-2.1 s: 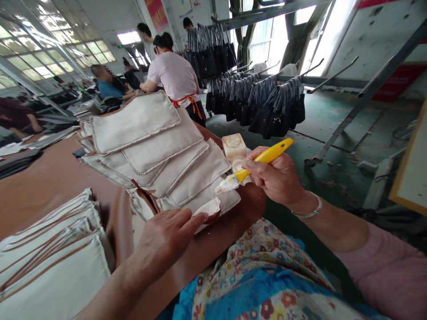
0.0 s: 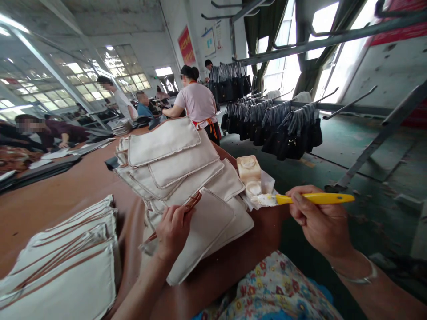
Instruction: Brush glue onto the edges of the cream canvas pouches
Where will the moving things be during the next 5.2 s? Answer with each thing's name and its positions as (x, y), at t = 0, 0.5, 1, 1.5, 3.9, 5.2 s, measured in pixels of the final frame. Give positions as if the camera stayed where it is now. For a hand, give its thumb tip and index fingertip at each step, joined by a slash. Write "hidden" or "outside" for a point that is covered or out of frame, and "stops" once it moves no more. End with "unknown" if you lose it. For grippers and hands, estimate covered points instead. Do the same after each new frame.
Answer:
yellow-handled glue brush: (304, 199) (288, 200) (249, 193) (252, 211) hidden hidden
cream canvas pouch with brown trim: (195, 235) (196, 245) (211, 250) (203, 247) outside hidden
left hand: (191, 211)/(189, 210) (203, 198)/(196, 200) (220, 222)/(221, 222) (219, 222)/(222, 220) (53, 289)/(31, 284) (156, 127)/(151, 122)
right hand: (295, 196)/(289, 197) (284, 196)/(279, 199) (247, 183)/(248, 190) (244, 210)/(244, 215) unknown

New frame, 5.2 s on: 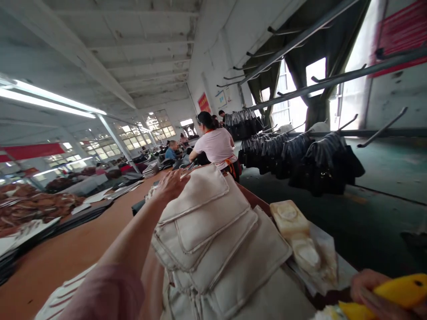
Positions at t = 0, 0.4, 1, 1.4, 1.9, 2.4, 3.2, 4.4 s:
yellow-handled glue brush: hidden hidden outside (337, 243) (349, 278) (344, 278) (325, 291) outside
cream canvas pouch with brown trim: (195, 191) (201, 191) (204, 243) outside outside outside outside outside
left hand: (188, 177)/(183, 172) (205, 168)/(199, 173) (217, 209)/(211, 210) (249, 313)/(246, 317) (262, 305)/(262, 302) (264, 313)/(267, 317) outside outside/(264, 300)

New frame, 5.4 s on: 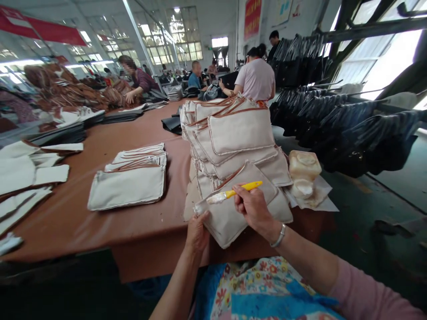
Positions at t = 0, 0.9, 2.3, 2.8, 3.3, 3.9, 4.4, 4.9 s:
yellow-handled glue brush: (234, 192) (264, 191) (293, 175) (319, 175) (340, 189) (307, 206) (321, 193) (370, 202)
cream canvas pouch with brown trim: (234, 204) (223, 204) (257, 230) (257, 228) (245, 204) (135, 209) (176, 176) (176, 176)
left hand: (208, 210)/(208, 203) (201, 213)/(196, 207) (256, 196)/(256, 197) (257, 204)/(262, 200) (255, 216)/(251, 214) (128, 177)/(116, 182) (210, 124)/(208, 119) (263, 110)/(256, 107)
right hand: (234, 187)/(236, 191) (265, 185)/(262, 189) (294, 168)/(291, 174) (314, 168)/(310, 174) (324, 184)/(320, 191) (303, 200)/(299, 199) (328, 183)/(314, 191) (377, 192)/(358, 201)

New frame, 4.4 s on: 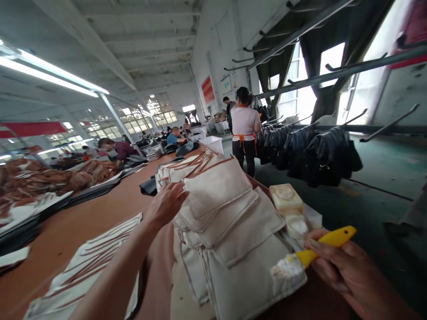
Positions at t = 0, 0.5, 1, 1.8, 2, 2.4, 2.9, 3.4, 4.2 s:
yellow-handled glue brush: (315, 252) (363, 246) (391, 255) (394, 265) (378, 238) (325, 208) (324, 217) (346, 234) outside
cream canvas pouch with brown trim: (217, 186) (224, 186) (229, 203) (223, 224) (230, 231) (279, 299) outside (251, 260) (305, 299)
left hand: (185, 194)/(184, 187) (233, 163)/(227, 160) (226, 177)/(220, 178) (233, 185)/(225, 185) (243, 194)/(239, 194) (279, 242)/(274, 234) (286, 257)/(282, 249) (299, 290)/(288, 289) (359, 312)/(294, 276)
right hand: (314, 239)/(308, 248) (361, 233)/(354, 246) (391, 240)/(383, 252) (396, 251)/(389, 261) (381, 224)/(376, 234) (325, 196)/(328, 204) (323, 206)/(323, 215) (342, 222)/(344, 232) outside

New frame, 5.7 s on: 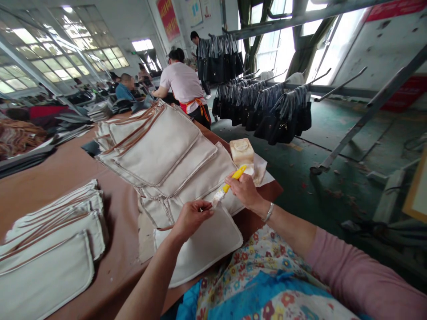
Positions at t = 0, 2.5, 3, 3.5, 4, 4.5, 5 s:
yellow-handled glue brush: (229, 185) hidden (283, 182) (288, 181) (295, 180) (260, 162) (262, 178)
cream canvas pouch with brown trim: (200, 244) (55, 275) stops
cream canvas pouch with brown trim: (160, 147) (161, 145) (164, 149) (148, 174) (162, 181) (178, 186) (192, 198)
left hand: (216, 212)/(215, 209) (161, 126)/(152, 123) (151, 127)/(148, 125) (146, 147)/(144, 150) (156, 152)/(153, 156) (170, 153)/(165, 157) (187, 169)/(185, 171)

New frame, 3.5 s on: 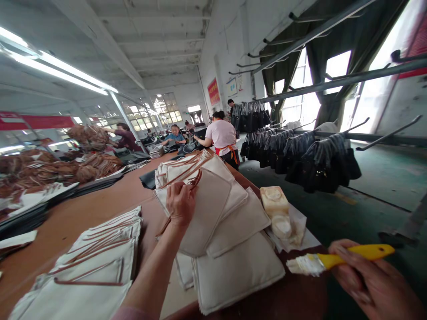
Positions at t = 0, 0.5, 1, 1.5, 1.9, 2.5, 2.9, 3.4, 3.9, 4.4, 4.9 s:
yellow-handled glue brush: (343, 248) (352, 249) (300, 215) (305, 235) (312, 226) (302, 216) (293, 222) (320, 234) (341, 230) (298, 238) (274, 236)
cream canvas pouch with brown trim: (197, 212) (203, 219) (213, 226) (228, 244) (236, 259) (242, 271) (242, 268) (249, 268) (225, 285) (220, 284) (232, 305)
left hand: (195, 187)/(193, 188) (200, 190)/(197, 193) (208, 192)/(203, 195) (224, 210)/(221, 211) (236, 227)/(235, 228) (248, 244)/(251, 241) (254, 255)/(257, 254) (259, 253)/(258, 253) (220, 245)/(214, 267) (241, 251)/(235, 248) (250, 262)/(250, 263)

